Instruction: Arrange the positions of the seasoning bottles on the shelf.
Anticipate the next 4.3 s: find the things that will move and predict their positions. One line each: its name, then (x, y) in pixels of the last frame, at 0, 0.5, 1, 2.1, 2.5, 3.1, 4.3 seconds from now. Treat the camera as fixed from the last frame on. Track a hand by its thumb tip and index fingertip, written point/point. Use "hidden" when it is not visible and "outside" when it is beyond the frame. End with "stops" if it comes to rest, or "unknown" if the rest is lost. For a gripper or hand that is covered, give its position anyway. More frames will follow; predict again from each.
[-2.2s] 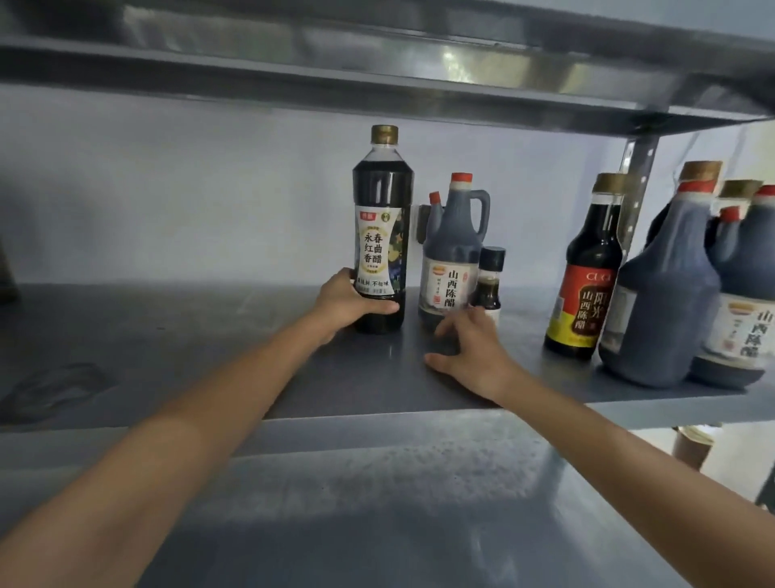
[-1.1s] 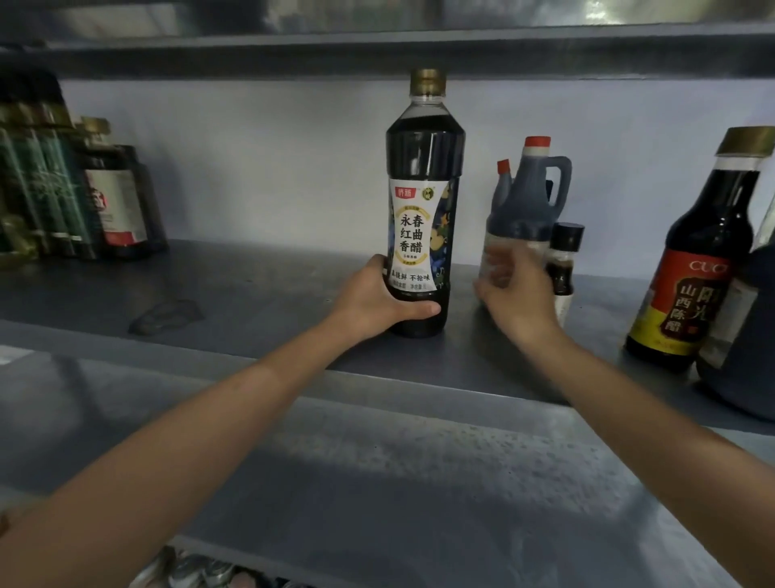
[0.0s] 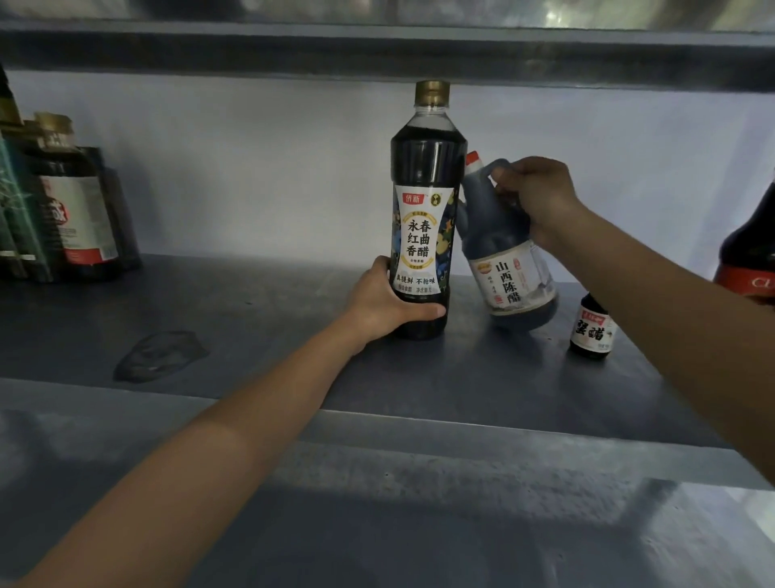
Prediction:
tall dark bottle with white and blue label: (425, 218) (401, 213) (379, 212) (310, 226) (313, 232) stops
red-capped vinegar jug with handle: (503, 246) (482, 242) (461, 247) (409, 265) stops
small black-capped bottle: (598, 313) (598, 313) (598, 313) (598, 313) (598, 313) (598, 313) (571, 310)
left hand: (442, 307)/(404, 264) (418, 298)/(390, 263) (398, 304)/(380, 267) (342, 340)/(324, 289) (345, 392)/(315, 377) (597, 391)/(561, 388) (507, 452)/(479, 370)
right hand: (492, 174)/(498, 178) (480, 207)/(495, 209) (431, 295)/(444, 262) (370, 333)/(401, 282) (449, 394)/(450, 367) (688, 406)/(659, 397) (550, 338)/(555, 303)

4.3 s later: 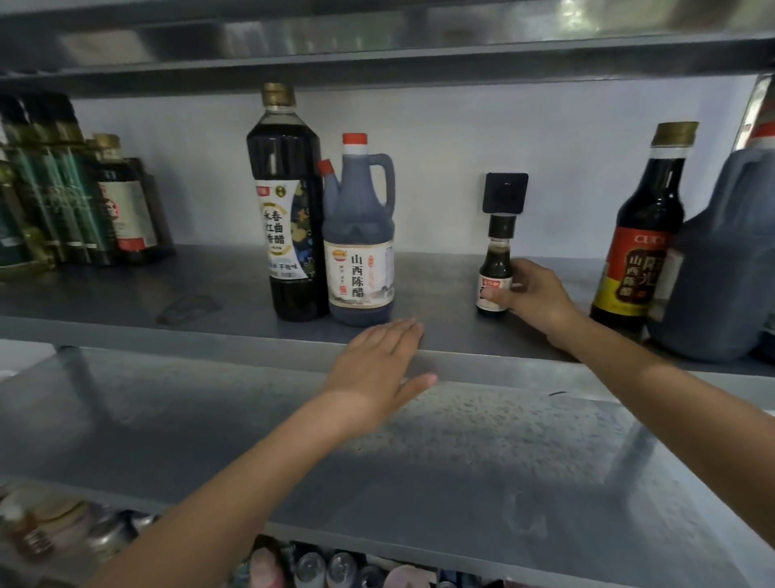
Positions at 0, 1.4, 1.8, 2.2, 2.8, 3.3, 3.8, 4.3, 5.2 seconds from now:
small black-capped bottle: (496, 268) (424, 278) stops
red-capped vinegar jug with handle: (724, 257) (724, 257) (724, 257) (730, 257) (657, 256) (568, 246) (514, 243) (503, 242) (504, 241)
CUCU bottle with red and yellow label: (643, 235) (643, 235) (643, 235) (643, 235) (643, 235) (643, 235) (643, 235) (643, 235) (603, 238)
left hand: (433, 370)/(421, 315) (439, 411)/(428, 346) (617, 374)/(559, 338) (694, 361)/(671, 294) (619, 320)/(591, 279) (580, 314)/(525, 270) (529, 308)/(483, 269) (514, 304)/(471, 270) (516, 303)/(472, 270)
right hand: (483, 291)/(493, 265) (453, 323)/(465, 294) (730, 336)/outside (716, 323)/(744, 299) (651, 324)/(639, 292) (588, 310)/(575, 304) (537, 299)/(523, 286) (604, 294)/(628, 280) (554, 315)/(595, 281)

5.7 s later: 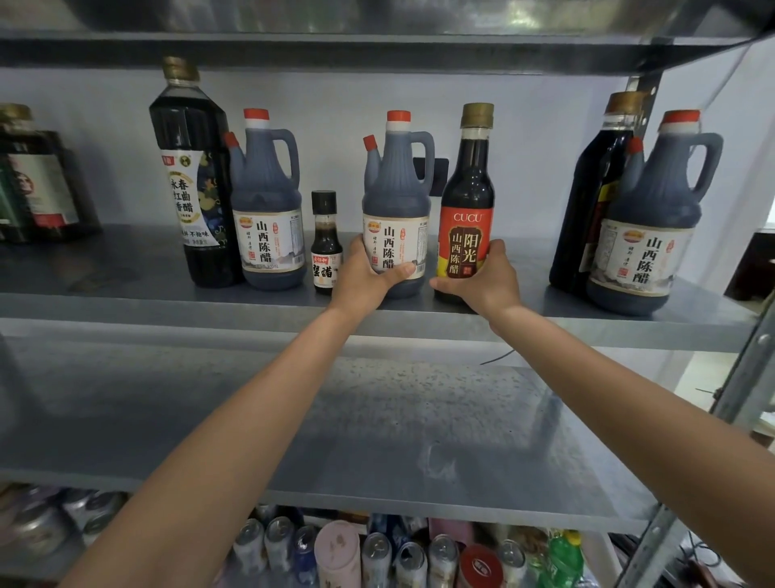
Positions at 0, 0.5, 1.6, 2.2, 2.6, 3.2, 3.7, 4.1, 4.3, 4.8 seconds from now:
red-capped vinegar jug with handle: (649, 219) (649, 219) (571, 221) (527, 218) stops
left hand: (408, 264)/(376, 237) (413, 341)/(388, 309) (477, 364)/(471, 305) (450, 355)/(439, 303) (464, 350)/(441, 305) (499, 350)/(508, 290) (495, 349)/(506, 290) (493, 350)/(506, 290) (493, 349)/(505, 290) (515, 343)/(523, 281)
right hand: (429, 275)/(472, 248) (531, 361)/(537, 316) (518, 292)/(575, 255) (498, 274)/(544, 239) (513, 280)/(539, 246) (549, 260)/(618, 237) (548, 263)/(604, 245) (588, 280)/(582, 251) (592, 284)/(587, 260) (593, 284)/(585, 260)

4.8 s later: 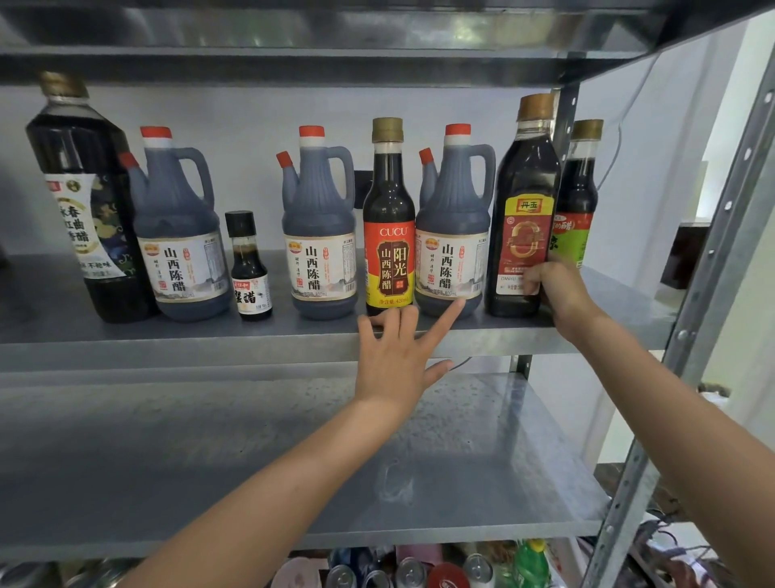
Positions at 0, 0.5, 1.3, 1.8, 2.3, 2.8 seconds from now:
dark bottle with green label: (574, 213) (574, 213) (582, 220) (587, 223) stops
left hand: (452, 357)/(451, 294) (431, 363)/(459, 292) (403, 344)/(465, 298) (402, 343)/(464, 297) (381, 363)/(375, 312) (397, 333)/(363, 292)
right hand: (522, 292)/(514, 268) (534, 259)/(595, 237) (549, 292)/(571, 265) (553, 291)/(594, 258) (444, 346)/(452, 296) (491, 314)/(503, 286)

